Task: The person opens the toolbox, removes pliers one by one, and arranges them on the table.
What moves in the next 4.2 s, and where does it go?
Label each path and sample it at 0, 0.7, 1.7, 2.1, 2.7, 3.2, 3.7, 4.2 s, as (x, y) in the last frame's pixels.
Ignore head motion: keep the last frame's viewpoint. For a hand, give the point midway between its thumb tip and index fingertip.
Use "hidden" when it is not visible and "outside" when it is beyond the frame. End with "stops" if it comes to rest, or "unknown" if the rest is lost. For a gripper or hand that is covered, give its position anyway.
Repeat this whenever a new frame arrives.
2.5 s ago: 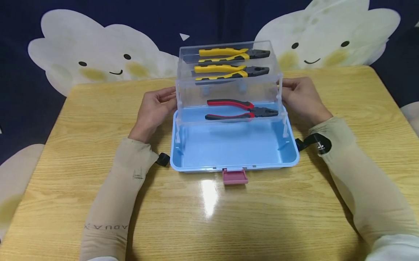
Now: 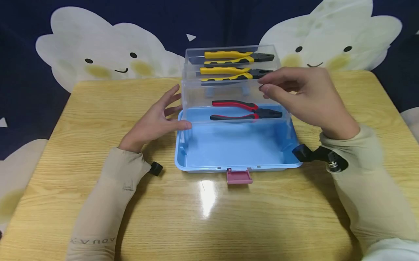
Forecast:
red and black pliers: (251, 112) (251, 112) (250, 110) (247, 108) stops
right hand: (264, 85) (255, 104) (248, 110) stops

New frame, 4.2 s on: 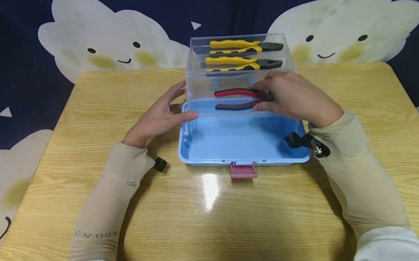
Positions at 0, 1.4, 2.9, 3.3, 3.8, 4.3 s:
red and black pliers: (253, 98) (254, 97) (250, 93) (249, 90) (248, 85) (250, 80)
right hand: (253, 100) (252, 100) (251, 95) (251, 90) (253, 86) (255, 80)

